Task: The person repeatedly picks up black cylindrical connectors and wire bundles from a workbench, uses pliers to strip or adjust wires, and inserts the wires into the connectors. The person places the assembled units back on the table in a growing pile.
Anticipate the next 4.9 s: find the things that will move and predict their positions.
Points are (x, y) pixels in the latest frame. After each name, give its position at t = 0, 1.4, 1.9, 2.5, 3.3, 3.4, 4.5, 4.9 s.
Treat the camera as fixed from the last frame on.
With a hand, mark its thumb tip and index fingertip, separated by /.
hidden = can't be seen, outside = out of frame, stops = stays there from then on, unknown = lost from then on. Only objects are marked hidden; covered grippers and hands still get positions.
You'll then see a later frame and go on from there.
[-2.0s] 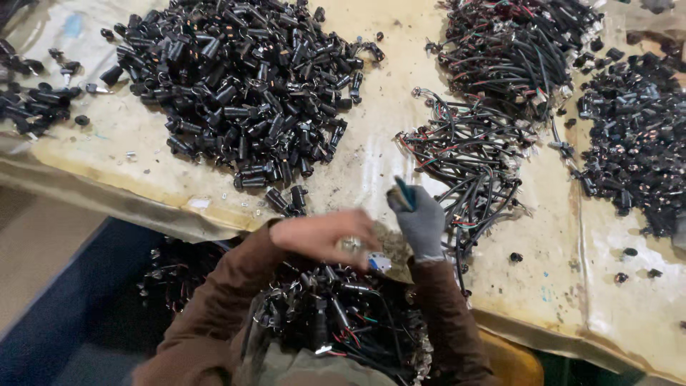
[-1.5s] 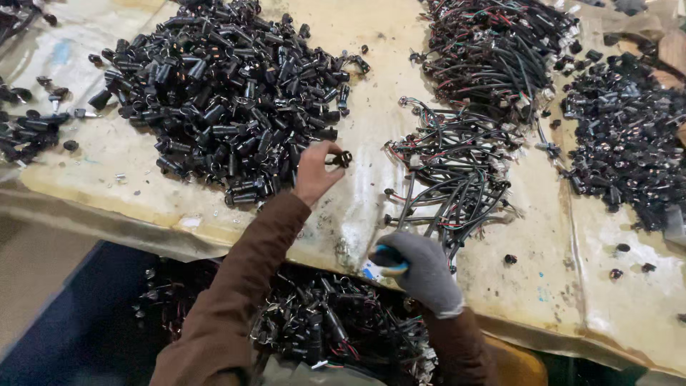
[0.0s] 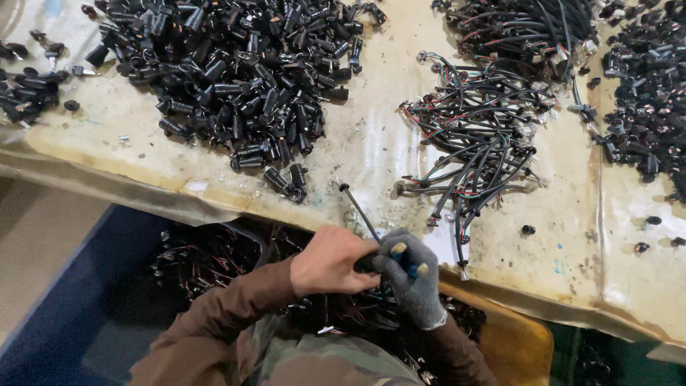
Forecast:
blue and yellow handled pliers: (405, 263) (411, 192) (400, 240) (419, 294) (385, 276) (390, 266) (369, 189) (379, 192)
black cylindrical connector: (298, 177) (298, 177) (320, 179) (368, 251) (363, 263) (364, 258) hidden hidden
black sleeved wire bundle: hidden hidden hidden (498, 208) (421, 239) (415, 238) hidden hidden
black cylindrical connector: (275, 179) (275, 179) (275, 179) (275, 179) (275, 179) (275, 179) (283, 173) (315, 175)
left hand: (374, 276)/(367, 259) (343, 273)/(352, 248) (326, 191)/(318, 162) (372, 266)/(387, 238) (371, 273)/(379, 256) (372, 275)/(381, 255) (268, 184)/(283, 159) (330, 191)/(326, 168)
right hand: (386, 258)/(392, 253) (404, 192)/(412, 181) (395, 242)/(391, 229) (405, 278)/(397, 260) (379, 271)/(378, 261) (378, 269)/(379, 265) (370, 199)/(376, 185) (373, 198)/(385, 191)

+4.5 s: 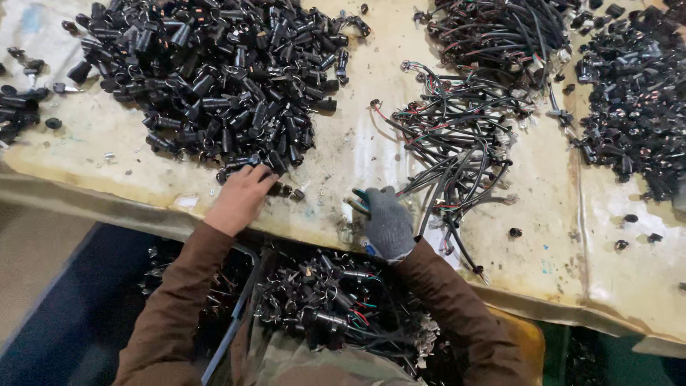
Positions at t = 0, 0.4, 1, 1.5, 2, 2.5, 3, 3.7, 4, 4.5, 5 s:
blue and yellow handled pliers: (362, 203) (372, 206) (460, 270) (427, 262) (469, 301) (441, 215) (370, 170) (375, 209) (386, 211) (407, 257) (394, 272)
black cylindrical connector: (279, 189) (312, 190) (365, 260) (365, 261) (381, 296) (268, 230) hidden hidden hidden hidden hidden
black sleeved wire bundle: (420, 184) (422, 182) (432, 199) (392, 223) (410, 241) (319, 219) (361, 292) hidden hidden hidden hidden
black cylindrical connector: hidden hidden hidden hidden hidden hidden hidden (308, 151) (335, 188) (359, 246) (359, 277)
black sleeved wire bundle: hidden hidden hidden (419, 182) (419, 182) (419, 182) (421, 179) (424, 176) (426, 189) (410, 193) (379, 214)
left hand: (263, 199)/(278, 175) (324, 206)/(321, 183) (374, 284)/(377, 258) (377, 274)/(373, 258) (397, 309)/(396, 287) (301, 240)/(318, 225) (333, 355)/(355, 344) (316, 162)/(305, 146) (334, 181)/(332, 170) (364, 238)/(369, 242) (367, 299)/(368, 280)
right hand: (364, 213)/(369, 199) (367, 212)/(378, 205) (421, 254)/(425, 249) (392, 266)/(401, 254) (458, 313)/(436, 306) (428, 209)/(441, 202) (367, 171)/(376, 161) (378, 216)/(380, 202) (381, 211)/(390, 204) (393, 255)/(396, 243) (371, 280)/(376, 265)

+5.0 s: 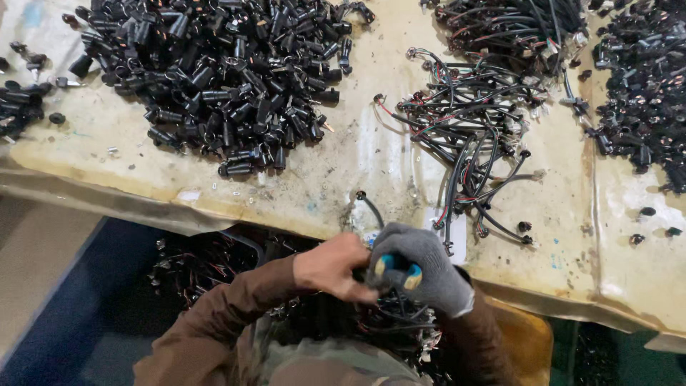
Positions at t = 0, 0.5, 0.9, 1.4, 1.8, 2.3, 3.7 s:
blue and yellow handled pliers: (397, 270) (405, 283) (407, 291) (482, 305) (509, 331) (521, 345) (395, 221)
black cylindrical connector: (362, 274) (368, 288) (368, 296) (387, 323) (395, 339) (402, 350) hidden
black sleeved wire bundle: (376, 216) (377, 226) (370, 231) (383, 254) (398, 272) (408, 270) hidden
left hand: (371, 297)/(371, 277) (373, 310)/(369, 286) (372, 320)/(365, 297) (388, 337)/(384, 309) (390, 356)/(396, 327) (398, 358)/(398, 327) (344, 169)/(348, 153)
right hand: (373, 279)/(378, 263) (377, 293)/(386, 275) (379, 303)/(387, 284) (495, 332)/(457, 317) (494, 341)/(466, 331) (480, 338)/(466, 333) (390, 227)/(401, 213)

